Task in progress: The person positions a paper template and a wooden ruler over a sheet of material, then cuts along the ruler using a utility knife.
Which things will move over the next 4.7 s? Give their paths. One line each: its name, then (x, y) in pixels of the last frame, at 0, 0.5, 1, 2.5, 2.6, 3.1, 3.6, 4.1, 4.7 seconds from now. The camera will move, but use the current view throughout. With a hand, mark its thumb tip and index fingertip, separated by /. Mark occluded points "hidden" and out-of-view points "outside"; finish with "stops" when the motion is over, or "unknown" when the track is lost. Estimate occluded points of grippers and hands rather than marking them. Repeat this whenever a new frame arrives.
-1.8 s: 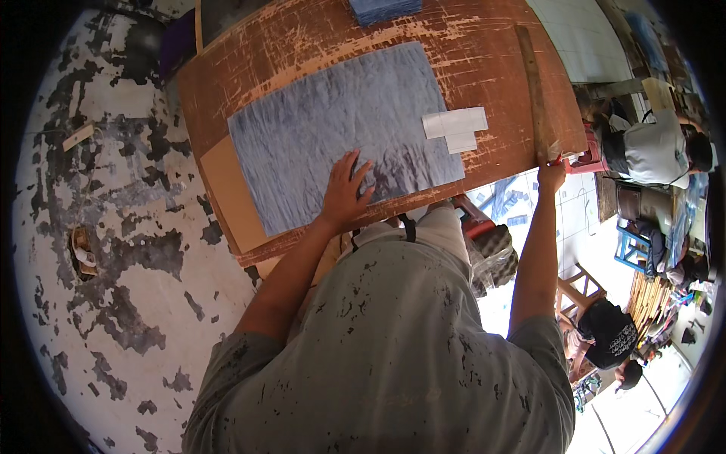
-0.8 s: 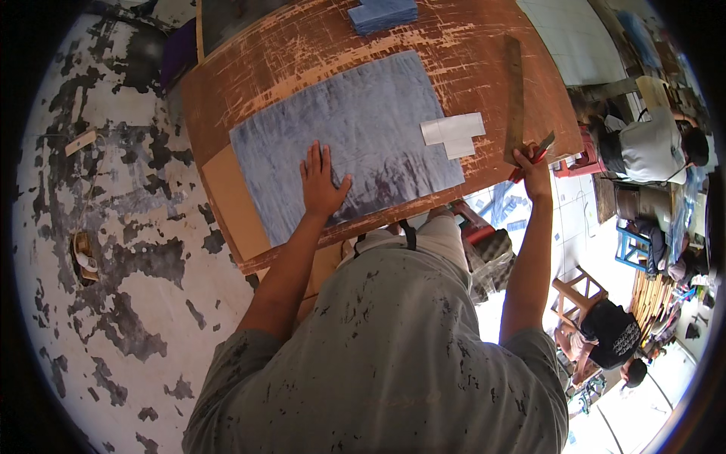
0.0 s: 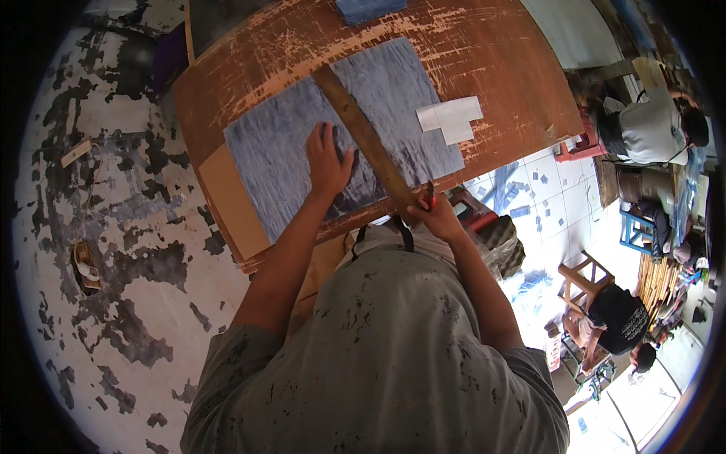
red utility knife: (430, 197) (422, 215) (423, 206) (434, 155) stops
white T-shaped paper template: (451, 118) (451, 118) (451, 118) (422, 147) (422, 147) (423, 150) stops
left hand: (351, 148)/(330, 124) (365, 142)/(352, 111) (361, 141)/(351, 109) (378, 159)/(358, 110) (382, 156)/(358, 109) (383, 153)/(359, 108) (376, 142)/(359, 106) (392, 154)/(363, 107) (389, 154)/(361, 108)
right hand: (410, 210)/(431, 210) (410, 214)/(418, 206) (401, 217)/(417, 220) (427, 158)/(435, 140) (427, 159)/(435, 141) (428, 162)/(437, 146) (428, 161)/(439, 145) (427, 161)/(438, 145) (430, 159)/(446, 141)

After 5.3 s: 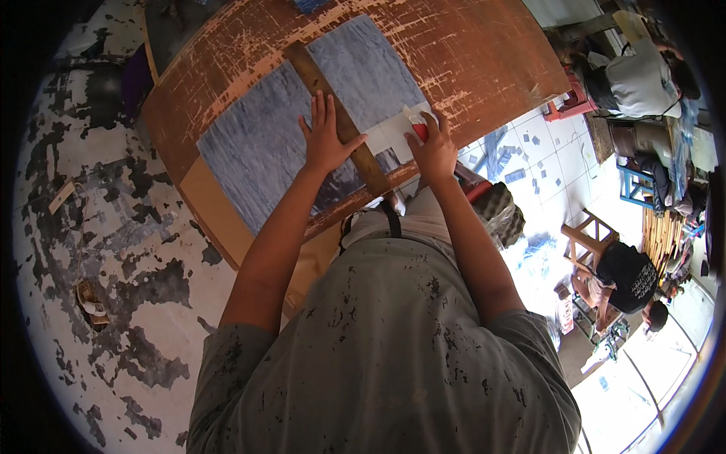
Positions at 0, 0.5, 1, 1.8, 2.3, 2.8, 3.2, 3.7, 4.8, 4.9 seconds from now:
red utility knife: (419, 129) (421, 124) (421, 125) (420, 128) (420, 129) (420, 130) (419, 130) (420, 130) (416, 118) (413, 111)
white T-shaped paper template: (398, 133) (398, 132) (398, 133) (397, 134) (397, 133) (398, 133) (398, 132) (399, 132) (397, 121) (394, 115)
right hand: (409, 136)/(424, 115) (408, 135)/(423, 115) (408, 136)/(423, 116) (409, 137)/(422, 116) (407, 136)/(423, 115) (407, 137)/(422, 116) (408, 137)/(422, 117) (410, 137)/(423, 117) (404, 122)/(418, 100) (401, 115)/(415, 94)

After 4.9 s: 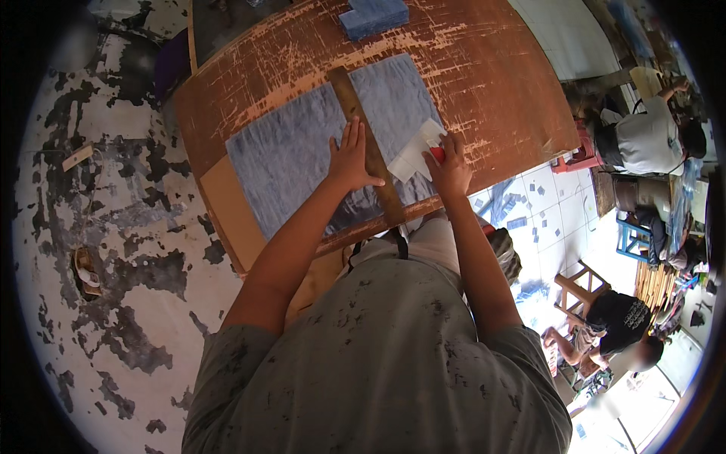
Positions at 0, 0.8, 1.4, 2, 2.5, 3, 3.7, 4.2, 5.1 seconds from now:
red utility knife: (437, 152) (403, 100) (395, 82) (387, 80) (390, 79) (389, 79) (387, 79) stops
white T-shaped paper template: (419, 153) (394, 96) (383, 80) (382, 78) stops
right hand: (425, 155)/(440, 136) (390, 105)/(413, 87) (377, 90)/(408, 68) (369, 95)/(404, 69) (369, 94)/(405, 67) (370, 94)/(403, 68) (368, 94)/(403, 67) (360, 84)/(405, 68) (360, 86)/(405, 66)

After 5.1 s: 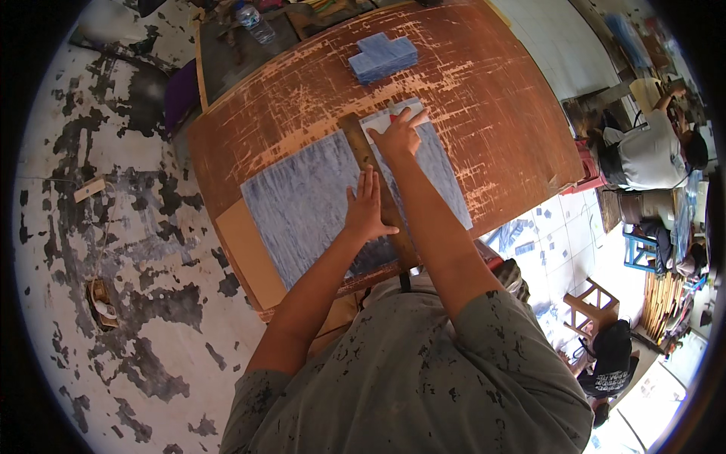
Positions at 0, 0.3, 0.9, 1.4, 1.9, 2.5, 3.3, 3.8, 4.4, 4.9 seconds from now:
red utility knife: (394, 118) hidden hidden hidden hidden hidden (357, 133) hidden hidden (415, 110)
right hand: (370, 131)/(413, 109) (367, 132)/(412, 109) (367, 132)/(411, 109) (367, 131)/(411, 108) (369, 132)/(412, 108) (368, 131)/(410, 111) (362, 144)/(364, 131) (353, 134)/(350, 126) (355, 131)/(351, 125) (402, 116)/(417, 112)

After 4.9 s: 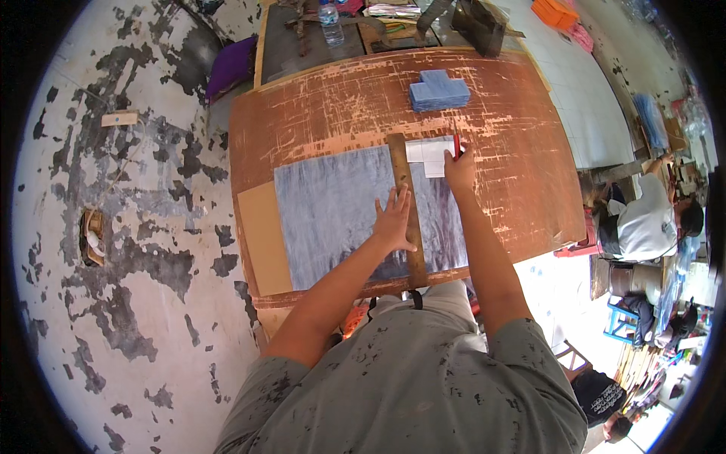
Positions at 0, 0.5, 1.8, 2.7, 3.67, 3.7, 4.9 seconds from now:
red utility knife: (457, 145) (427, 143) (482, 174) stops
white T-shaped paper template: (433, 153) (444, 151) (441, 149) hidden (447, 191) (447, 197) (458, 244)
right hand: (442, 148)/(455, 149) (424, 150)/(435, 151) (405, 154)/(452, 137) unknown

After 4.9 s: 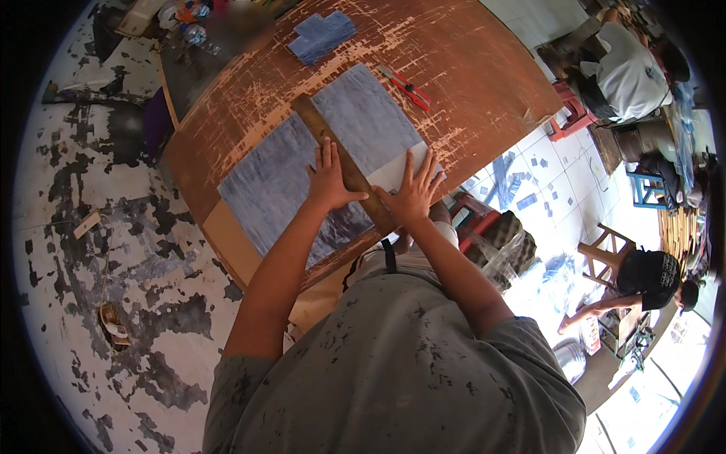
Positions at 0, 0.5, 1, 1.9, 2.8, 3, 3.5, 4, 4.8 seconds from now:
red utility knife: (406, 89) (406, 89) (406, 89) (337, 109) (322, 105) (326, 108) (339, 134) (366, 168) hidden
white T-shaped paper template: (399, 171) (400, 171) (461, 122) (466, 120) stops
right hand: (376, 189)/(413, 150) (375, 190)/(413, 150) (442, 137)/(462, 110) (342, 119)/(350, 114) (328, 117)/(337, 106) (328, 123)/(339, 111) (341, 150)/(355, 139) (369, 186)/(374, 174) (408, 238)/(412, 234)

